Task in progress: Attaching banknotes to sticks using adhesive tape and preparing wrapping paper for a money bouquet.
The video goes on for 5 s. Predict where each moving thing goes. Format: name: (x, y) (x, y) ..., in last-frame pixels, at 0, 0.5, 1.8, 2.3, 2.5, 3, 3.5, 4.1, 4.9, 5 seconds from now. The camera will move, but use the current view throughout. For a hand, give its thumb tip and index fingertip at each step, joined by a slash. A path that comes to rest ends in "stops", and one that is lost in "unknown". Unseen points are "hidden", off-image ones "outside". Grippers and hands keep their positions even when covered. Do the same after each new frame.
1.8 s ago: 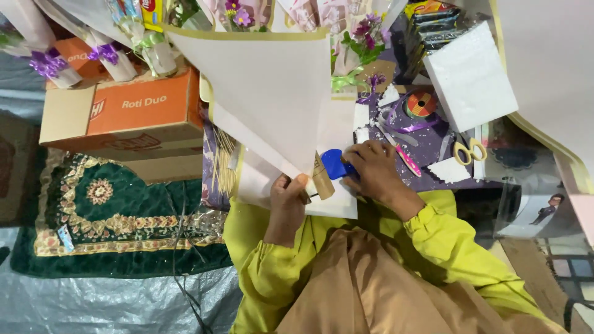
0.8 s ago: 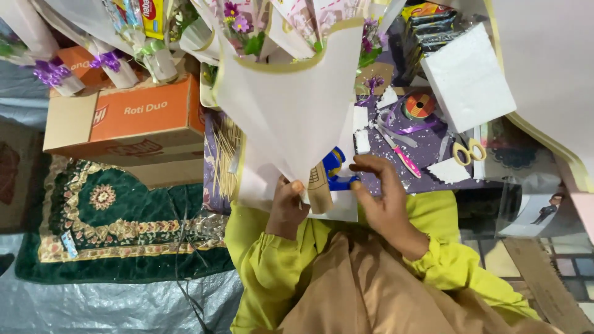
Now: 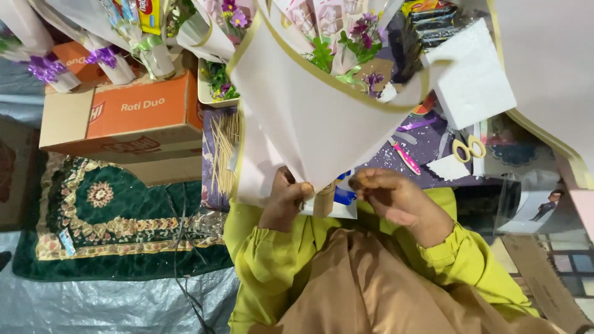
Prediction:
gold-edged wrapping paper on cardboard-covered foam base: (311, 125) (298, 119) (314, 96) (313, 103) (329, 104) (327, 102) (319, 104) (299, 100) (287, 95) (290, 95)
blue tape dispenser: (343, 189) (336, 178) hidden hidden (364, 189) (364, 189) (354, 192) (344, 177) (345, 159) (346, 157)
left hand: (306, 193)/(309, 177) (301, 183)/(301, 173) (336, 172)/(328, 178) (341, 182)/(331, 184) (343, 189)/(332, 192) (339, 183)/(335, 184) (317, 201)/(313, 172) (314, 189)/(307, 171) (317, 169)/(325, 158) (321, 167)/(321, 164)
right hand: (363, 177)/(362, 179) (358, 196)/(357, 198) (349, 173)/(357, 134) (348, 179)/(368, 130) (352, 192)/(363, 121) (354, 187)/(365, 120) (369, 175)/(359, 186) (366, 185)/(366, 189) (352, 193)/(356, 187) (357, 190)/(358, 185)

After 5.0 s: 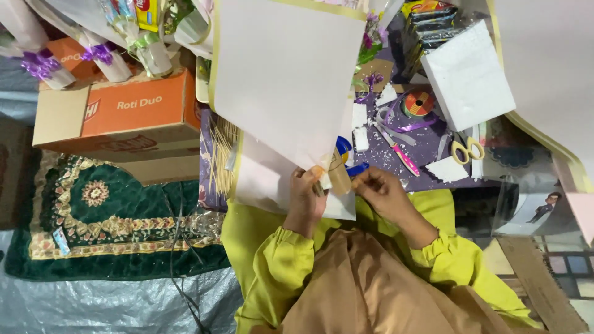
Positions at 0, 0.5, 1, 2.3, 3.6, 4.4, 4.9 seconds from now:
gold-edged wrapping paper on cardboard-covered foam base: (290, 93) (319, 90) (337, 96) (353, 108) (364, 99) (317, 99) (344, 106)
blue tape dispenser: (348, 158) (374, 163) stops
left hand: (321, 166)/(321, 163) (339, 164)/(332, 168) (341, 171)/(321, 157) (354, 178)/(333, 154) (337, 173)/(345, 166) (336, 180)/(326, 179) (374, 220)/(352, 173)
right hand: (356, 190)/(358, 185) (375, 160)/(408, 138) (356, 184)/(355, 179) (344, 171)/(352, 123) (351, 186)/(426, 117) (337, 201)/(356, 169) (371, 202)/(354, 156)

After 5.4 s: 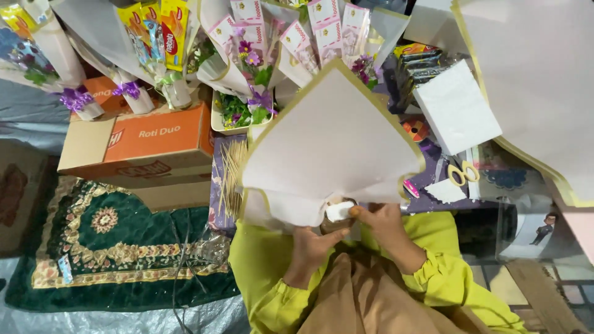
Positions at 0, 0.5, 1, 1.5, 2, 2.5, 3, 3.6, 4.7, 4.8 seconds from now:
gold-edged wrapping paper on cardboard-covered foam base: (332, 153) (304, 175) (164, 153) (127, 180) (156, 147) (301, 153) stops
left hand: (343, 233)/(340, 227) (327, 242)/(314, 217) (245, 218)/(229, 203) (221, 226)/(196, 209) (238, 220)/(207, 193) (323, 199)/(300, 184) (217, 197)/(213, 196) (228, 171)/(223, 176) (230, 174)/(227, 181) (225, 174)/(222, 179)
right hand: (351, 219)/(368, 190) (384, 181)/(383, 173) (379, 141)/(380, 134) (290, 154)/(281, 137) (300, 232)/(293, 197) (409, 182)/(411, 172) (382, 195)/(382, 184) (355, 231)/(351, 214) (363, 229)/(359, 216) (362, 228)/(358, 216)

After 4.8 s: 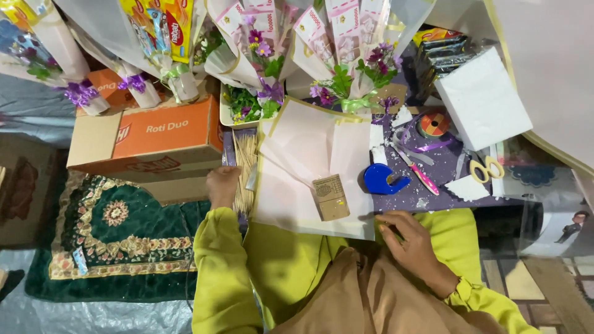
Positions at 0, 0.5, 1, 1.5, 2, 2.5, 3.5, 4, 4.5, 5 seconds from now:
gold-edged wrapping paper on cardboard-covered foam base: (317, 153) (317, 153) (317, 153) (317, 153) (317, 153) (317, 153) (301, 150) (160, 146) (198, 160) (169, 186)
flat gold-edged pink wrapping sheets: (295, 195) (295, 195) (295, 195) (295, 195) (295, 195) (295, 195) (295, 195) (295, 195) (312, 166) (294, 186)
bamboo skewer: hidden (210, 143) (353, 193) (311, 194) (388, 226) (480, 156) (417, 160) (394, 127) (384, 122) (360, 277)
left hand: (238, 169)/(235, 173) (222, 160)/(226, 159) (358, 207)/(354, 203) (310, 195)/(314, 191) (388, 228)/(387, 226) (322, 222)/(303, 205) (335, 211)/(274, 194) (244, 212)/(186, 198) (252, 214)/(209, 199) (239, 229)/(191, 219)
right hand: (382, 230)/(378, 217) (385, 230)/(382, 217) (364, 232)/(359, 224) (416, 231)/(402, 222) (389, 238)/(380, 228) (467, 180)/(466, 167) (412, 186)/(415, 178) (389, 140)/(393, 119) (368, 126)/(373, 116) (357, 230)/(354, 217)

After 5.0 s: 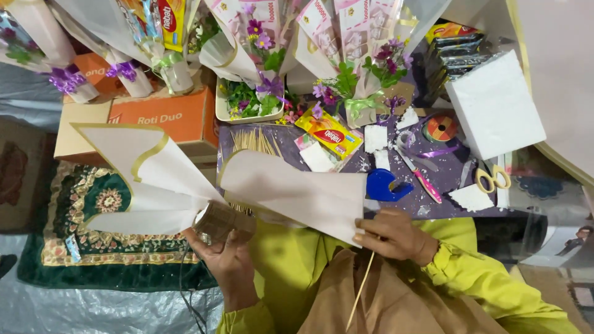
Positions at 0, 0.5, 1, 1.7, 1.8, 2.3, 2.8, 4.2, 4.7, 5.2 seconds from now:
gold-edged wrapping paper on cardboard-covered foam base: (162, 187) (190, 170) (235, 151) (289, 152) (288, 151) (296, 154) stops
flat gold-edged pink wrapping sheets: (297, 195) (291, 177) (280, 201) stops
bamboo skewer: (361, 288) (359, 165) (417, 156) (527, 140) (540, 159) (376, 242) (472, 128) (442, 93) (451, 128) (462, 128)
yellow Nabati wafer packs: (329, 132) (329, 132) (339, 130) (434, 163) (439, 176) (388, 256) (441, 184) (432, 89) stops
folded pink banknote: hidden hidden hidden hidden hidden hidden hidden (393, 88) (393, 132) (379, 143)
folded pink banknote: hidden hidden hidden hidden hidden hidden hidden (405, 109) (420, 143) (421, 156)
left hand: (236, 234)/(185, 221) (253, 226)/(208, 204) (286, 207)/(235, 192) (338, 203)/(281, 188) (339, 204)/(283, 191) (406, 284)/(392, 227) (392, 192)/(388, 170) (387, 90)/(389, 85) (394, 140)/(376, 111) (375, 138)/(360, 134)
right hand: (359, 237)/(357, 225) (356, 169)/(339, 158) (344, 144)/(348, 120) (457, 186)/(475, 153) (465, 199)/(486, 159) (388, 281)/(396, 214) (450, 194)/(454, 153) (418, 114)/(426, 91) (434, 161)/(437, 164) (442, 164)/(463, 148)

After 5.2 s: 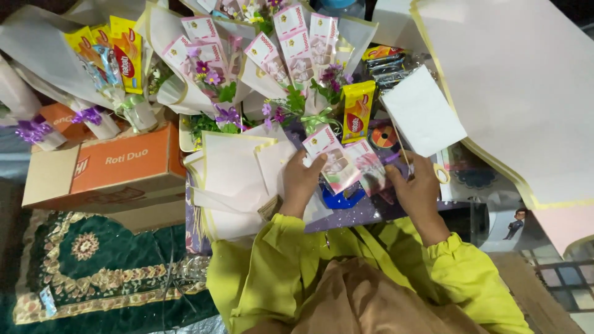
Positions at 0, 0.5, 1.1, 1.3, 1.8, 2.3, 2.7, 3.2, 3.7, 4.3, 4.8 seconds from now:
bamboo skewer: (397, 137) (401, 153) (409, 161) (407, 162) (403, 165) (362, 190) hidden hidden hidden (340, 219) (349, 248)
folded pink banknote: (330, 159) (320, 160) (349, 170) (355, 172) (342, 171) (306, 189) (329, 208) (323, 200) (319, 198) (314, 198) (315, 201)
left hand: (325, 154)/(314, 152) (328, 159)/(325, 157) (344, 172)/(344, 174) (332, 161)/(334, 172) (348, 185)/(346, 178) (314, 196)/(316, 197) (334, 211)/(335, 212) (334, 208)/(330, 204) (334, 205)/(325, 199) (332, 215)/(310, 195) (327, 208)/(299, 186)
right hand: (387, 170)/(402, 154) (382, 185)/(388, 186) (379, 191)/(384, 193) (379, 190)/(382, 189) (368, 196)/(376, 199) (367, 209)/(361, 208) (342, 229)/(337, 230) (346, 230)/(337, 222) (342, 221)/(343, 222) (344, 231)/(335, 212) (356, 245)/(340, 245)

